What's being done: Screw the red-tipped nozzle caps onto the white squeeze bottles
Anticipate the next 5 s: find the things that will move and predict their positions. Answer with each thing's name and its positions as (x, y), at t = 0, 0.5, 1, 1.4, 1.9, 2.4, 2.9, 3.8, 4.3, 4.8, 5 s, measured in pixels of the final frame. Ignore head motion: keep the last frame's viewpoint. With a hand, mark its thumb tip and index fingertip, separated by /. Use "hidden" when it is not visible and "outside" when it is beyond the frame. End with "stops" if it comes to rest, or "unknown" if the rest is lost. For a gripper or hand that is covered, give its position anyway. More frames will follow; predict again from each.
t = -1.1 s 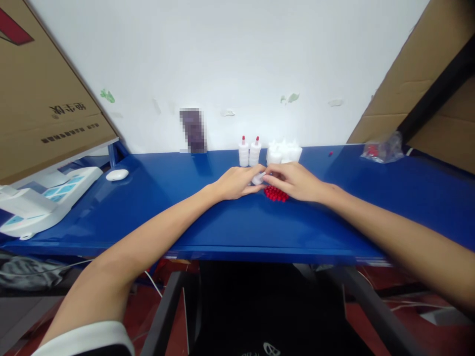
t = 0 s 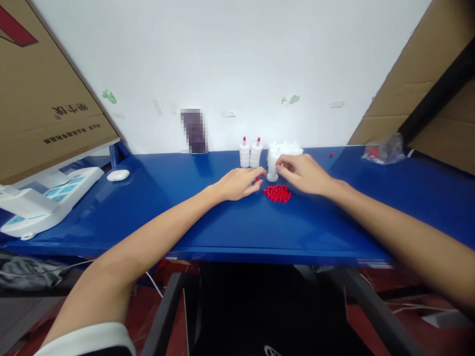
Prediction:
white squeeze bottle: (272, 171) (272, 174) (297, 159) (297, 160) (296, 157) (277, 172) (306, 144) (296, 157) stops
left hand: (259, 182)/(263, 179) (255, 176)/(256, 178) (258, 178)/(257, 179) (258, 180)/(258, 180) (263, 174)/(267, 173) (265, 173)/(263, 174) (262, 173)/(245, 184) (260, 188)/(257, 189) stops
right hand: (278, 168)/(278, 173) (273, 175)/(269, 176) (298, 150)/(290, 149) (296, 154)/(287, 153) (284, 159)/(283, 151) (269, 177)/(266, 175) (294, 147)/(293, 139) (293, 146)/(289, 144) (292, 147)/(286, 148) (291, 148)/(287, 150) (295, 149)/(294, 151)

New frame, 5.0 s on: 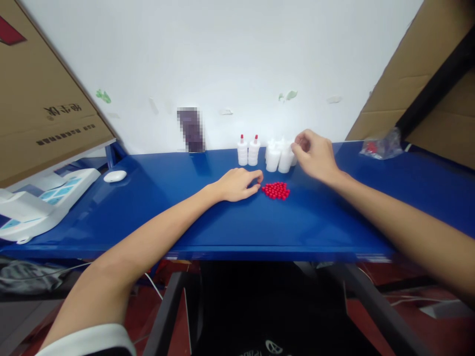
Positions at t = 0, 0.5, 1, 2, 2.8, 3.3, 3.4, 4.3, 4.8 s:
left hand: (259, 187)/(258, 185) (260, 186)/(258, 187) (260, 183)/(265, 186) (257, 187)/(263, 187) (261, 188)/(267, 187) stops
right hand: (294, 146)/(292, 148) (288, 162)/(294, 171) (284, 175)/(296, 182) (290, 183)/(289, 184) (287, 185)/(281, 186) (286, 189)/(281, 190) (286, 189)/(281, 189) (284, 187)/(278, 189) (284, 187)/(275, 189)

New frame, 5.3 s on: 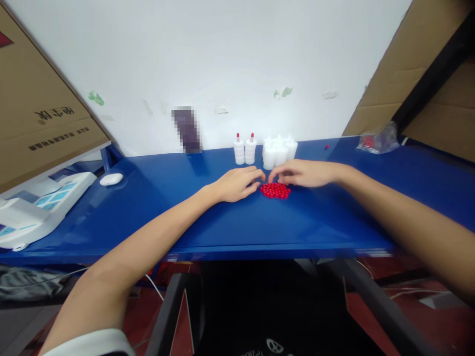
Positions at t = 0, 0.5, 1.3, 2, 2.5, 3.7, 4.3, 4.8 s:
white squeeze bottle: (239, 152) (239, 152) (239, 152) (239, 152) (239, 152) (239, 153) (238, 157) (244, 161)
left hand: (258, 184)/(263, 184) (256, 184)/(264, 186) (257, 183)/(266, 181) (249, 166)/(247, 141) (240, 159)/(240, 142) (243, 160)/(243, 143) (237, 160)/(240, 148) (255, 164)/(245, 159)
right hand: (280, 183)/(270, 186) (280, 182)/(271, 187) (279, 174)/(269, 174) (278, 175)/(265, 170) (277, 176)/(265, 172) (278, 176)/(265, 172) (278, 175)/(265, 171) (278, 164)/(268, 165)

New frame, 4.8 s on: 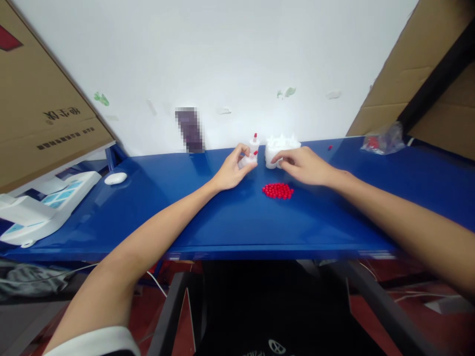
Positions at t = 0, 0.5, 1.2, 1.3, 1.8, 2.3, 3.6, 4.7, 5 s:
white squeeze bottle: (246, 161) (240, 161) (255, 174) (255, 174) (255, 176) (248, 173) stops
left hand: (258, 164)/(248, 159) (254, 163)/(251, 155) (265, 179)/(267, 170) (264, 180)/(265, 172) (263, 177)/(268, 170) (254, 176)/(257, 167) stops
right hand: (281, 164)/(271, 166) (275, 167)/(265, 168) (265, 174)/(270, 172) (264, 174)/(271, 173) (264, 169)/(280, 180) (281, 170)/(295, 177) (289, 180)/(305, 185) (298, 189)/(300, 189) (295, 188)/(293, 188)

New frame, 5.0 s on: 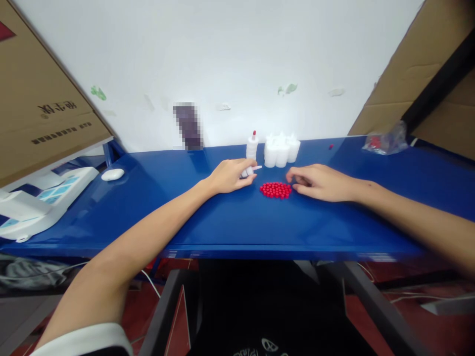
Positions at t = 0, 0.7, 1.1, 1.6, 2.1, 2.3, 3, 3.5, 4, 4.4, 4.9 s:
right hand: (294, 188)/(292, 187) (293, 190)/(294, 192) (292, 185)/(289, 187) (294, 181)/(293, 183) (295, 173)/(289, 174) (292, 178)/(288, 178) (294, 190)/(289, 188) (294, 192)/(291, 191) (295, 195)/(294, 195) stops

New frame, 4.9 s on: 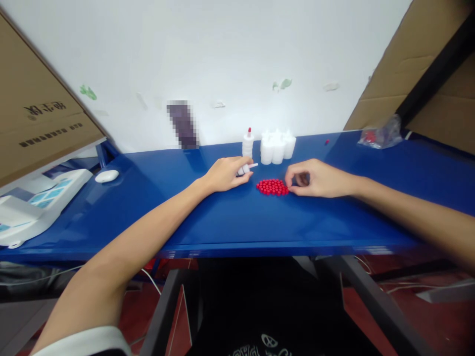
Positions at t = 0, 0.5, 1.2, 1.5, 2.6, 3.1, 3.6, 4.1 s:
white squeeze bottle: (242, 170) (242, 170) (262, 176) (266, 184) (255, 184) (269, 186) (268, 186) (268, 178)
left hand: (250, 174)/(252, 166) (250, 174)/(252, 166) (269, 184)/(267, 170) (277, 194)/(270, 179) (262, 184)/(265, 179) (281, 190)/(276, 180) (277, 190)/(274, 185) (276, 183)/(281, 179)
right hand: (291, 191)/(291, 191) (290, 193)/(294, 191) (284, 181)/(283, 178) (280, 185)/(279, 184) (290, 170)/(292, 169) (281, 184)/(286, 187) (279, 184)/(291, 193) (280, 177)/(295, 190)

